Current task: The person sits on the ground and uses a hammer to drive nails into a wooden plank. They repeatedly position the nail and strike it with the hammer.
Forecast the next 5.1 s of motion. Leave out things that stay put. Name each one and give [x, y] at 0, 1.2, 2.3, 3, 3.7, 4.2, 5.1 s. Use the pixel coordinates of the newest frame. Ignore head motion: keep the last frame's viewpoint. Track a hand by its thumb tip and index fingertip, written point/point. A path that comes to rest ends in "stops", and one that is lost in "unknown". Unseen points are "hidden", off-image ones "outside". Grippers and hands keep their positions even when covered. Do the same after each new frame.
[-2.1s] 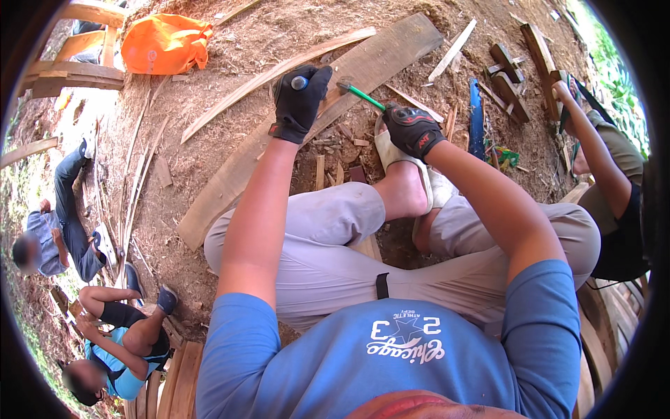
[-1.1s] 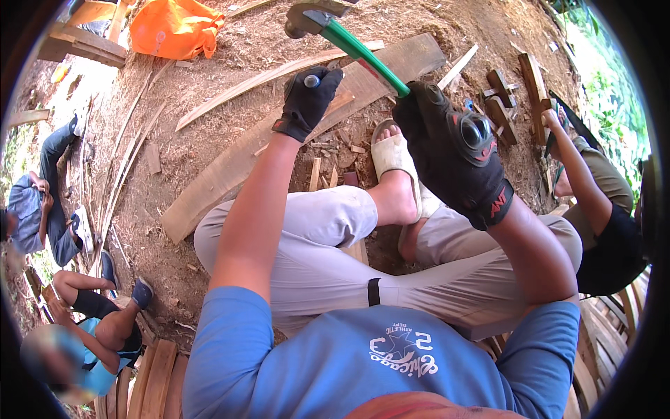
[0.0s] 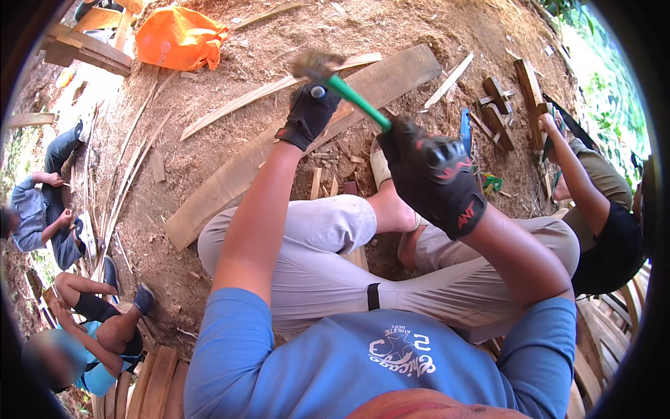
green-handled hammer: [354, 97] [367, 119] [369, 120] [368, 119] [370, 120] [369, 121] [369, 83]
blue-handled chisel: [318, 93] [305, 98] [320, 95] [320, 95] [324, 91] [326, 90] [333, 92]
left hand: [344, 88]/[335, 100] [320, 106]/[315, 103] [337, 99]/[332, 96] [338, 102]/[331, 97] [341, 99]/[333, 94] [344, 98]/[337, 94] [350, 101]/[341, 98]
right hand: [385, 144]/[395, 136] [388, 147]/[390, 145] [387, 149]/[389, 146] [386, 147]/[388, 144] [386, 146]/[388, 144] [384, 146]/[388, 144] [406, 132]/[412, 118]

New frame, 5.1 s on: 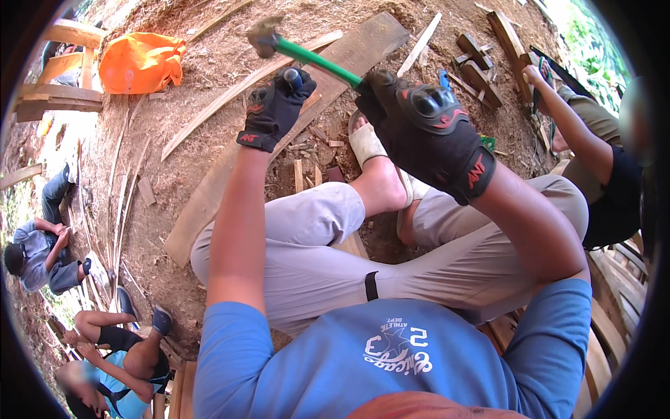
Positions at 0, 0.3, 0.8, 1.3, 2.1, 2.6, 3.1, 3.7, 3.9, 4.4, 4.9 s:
green-handled hammer: [316, 62] [320, 68] [326, 84] [344, 91] [335, 100] [335, 101] [334, 100] [336, 100] [334, 99] [335, 100] [344, 67]
blue-handled chisel: [294, 80] [294, 79] [295, 78] [300, 75] [256, 101] [217, 107] [277, 80] [282, 79] [282, 78] [280, 79] [289, 70]
left hand: [313, 85]/[305, 83] [312, 85]/[303, 81] [309, 87]/[302, 84] [314, 83]/[303, 79] [256, 95]/[258, 92] [206, 103]/[210, 101] [289, 84]/[288, 78] [294, 84]/[292, 79] [295, 84]/[293, 79] [295, 83]/[293, 78] [306, 76]/[299, 73]
right hand: [368, 105]/[372, 89] [370, 109]/[377, 95] [374, 129]/[382, 119] [359, 119]/[362, 122] [358, 126]/[360, 124] [359, 124]/[361, 123] [358, 121]/[361, 124] [359, 120]/[363, 123] [358, 121]/[362, 124] [358, 120]/[361, 124] [364, 94]/[372, 93]

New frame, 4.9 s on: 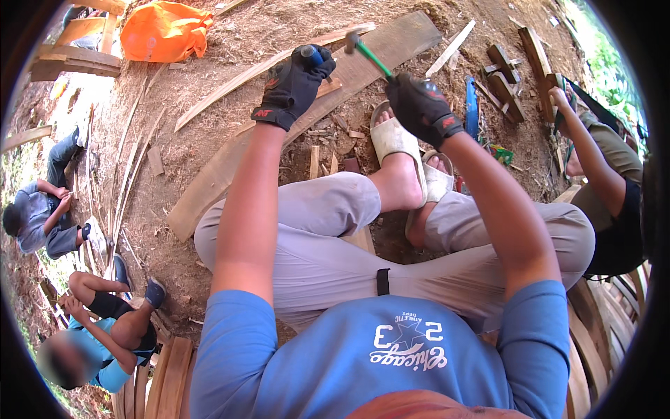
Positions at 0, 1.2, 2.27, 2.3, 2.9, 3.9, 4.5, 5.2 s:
green-handled hammer: [373, 60] [344, 20] [389, 14] [395, 14] [385, 27] [515, 80] [507, 107] [456, 151]
blue-handled chisel: [314, 57] [319, 54] [327, 58] [329, 57] [294, 61] [298, 46] stops
thin wood strip: [325, 89] [325, 89] [325, 89] [325, 89] [325, 89] [300, 156] [307, 81] [309, 96]
left hand: [334, 63]/[326, 61] [335, 66]/[328, 60] [342, 69]/[335, 63] [344, 69]/[337, 64] [300, 53]/[299, 52] [301, 158]/[288, 157] [306, 86]/[301, 89] [310, 86]/[314, 83]
right hand: [389, 89]/[397, 89] [396, 96]/[396, 65] [405, 89]/[409, 75] [407, 87]/[411, 76] [407, 73]/[419, 75] [539, 94]/[552, 96] [523, 139]/[521, 137] [523, 164]/[521, 159]

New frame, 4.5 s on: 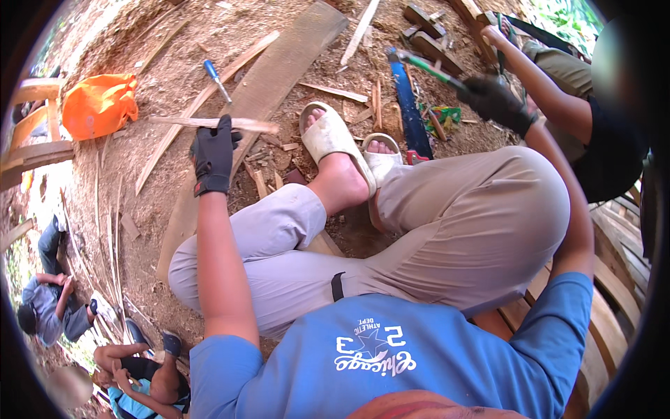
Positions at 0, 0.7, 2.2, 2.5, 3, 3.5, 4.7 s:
green-handled hammer: [431, 69] [393, 131] stops
thin wood strip: [215, 123] [208, 146] [224, 127] [210, 137] [172, 156] [194, 156] [212, 142]
carving knife: [433, 122] [433, 122] [255, 142] [255, 135] [238, 118] [226, 132] [264, 103]
left hand: [228, 119]/[226, 121] [225, 122]/[230, 116] [227, 136]/[222, 136] [238, 118]/[218, 109] [191, 131]/[195, 134] [205, 141]/[208, 160] [213, 137]/[216, 155]
right hand: [462, 95]/[461, 94] [473, 120]/[470, 115] [263, 147]/[258, 158] [263, 138]/[253, 147] [253, 129]/[258, 130] [240, 146]/[250, 145] [275, 121]/[279, 121]

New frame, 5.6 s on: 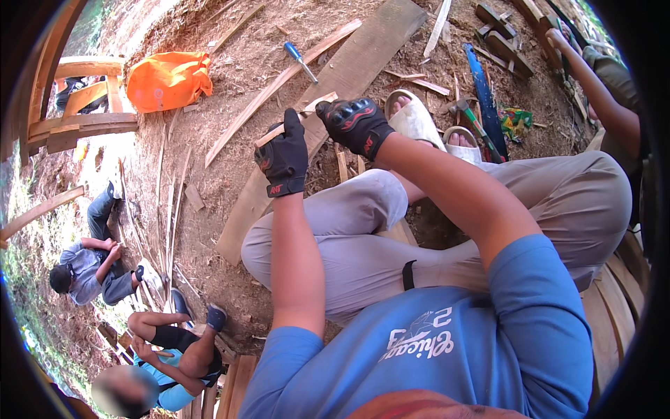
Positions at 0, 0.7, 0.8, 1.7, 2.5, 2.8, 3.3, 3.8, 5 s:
carving knife: [313, 112] [320, 108] [319, 108] [345, 98] [334, 98] [323, 107] [330, 101] hidden [341, 94]
left hand: [290, 114]/[294, 133] [292, 114]/[292, 130] [293, 115]/[292, 133] [305, 105]/[302, 126] [295, 109]/[295, 125] [297, 105]/[297, 125] [298, 109]/[297, 125] [311, 104]/[301, 120] [289, 107]/[299, 131]
right hand: [330, 117]/[328, 114] [339, 118]/[341, 117] [337, 119]/[337, 117] [360, 105]/[363, 104] [341, 97]/[343, 97] [342, 109]/[343, 110] [346, 107]/[346, 108] [335, 116]/[334, 115] [345, 120]/[359, 104]

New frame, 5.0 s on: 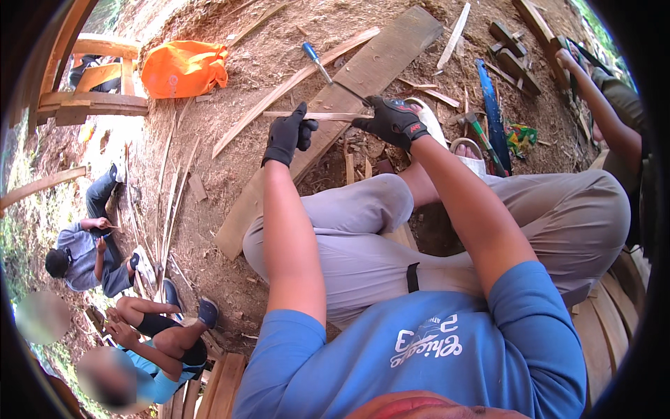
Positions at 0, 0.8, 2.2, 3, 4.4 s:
thin wood strip: [317, 116] [324, 111] [305, 93] [305, 103] [352, 108]
carving knife: [356, 95] [358, 118] [315, 95] [314, 104] [458, 102]
left hand: [305, 103]/[312, 127] [282, 89]/[289, 86] [280, 78]/[276, 81] [274, 92]/[274, 92] [303, 115]/[305, 131]
right hand: [358, 121]/[373, 107] [366, 133]/[377, 127] [334, 108]/[336, 108] [332, 122]/[335, 120] [428, 127]/[434, 120]

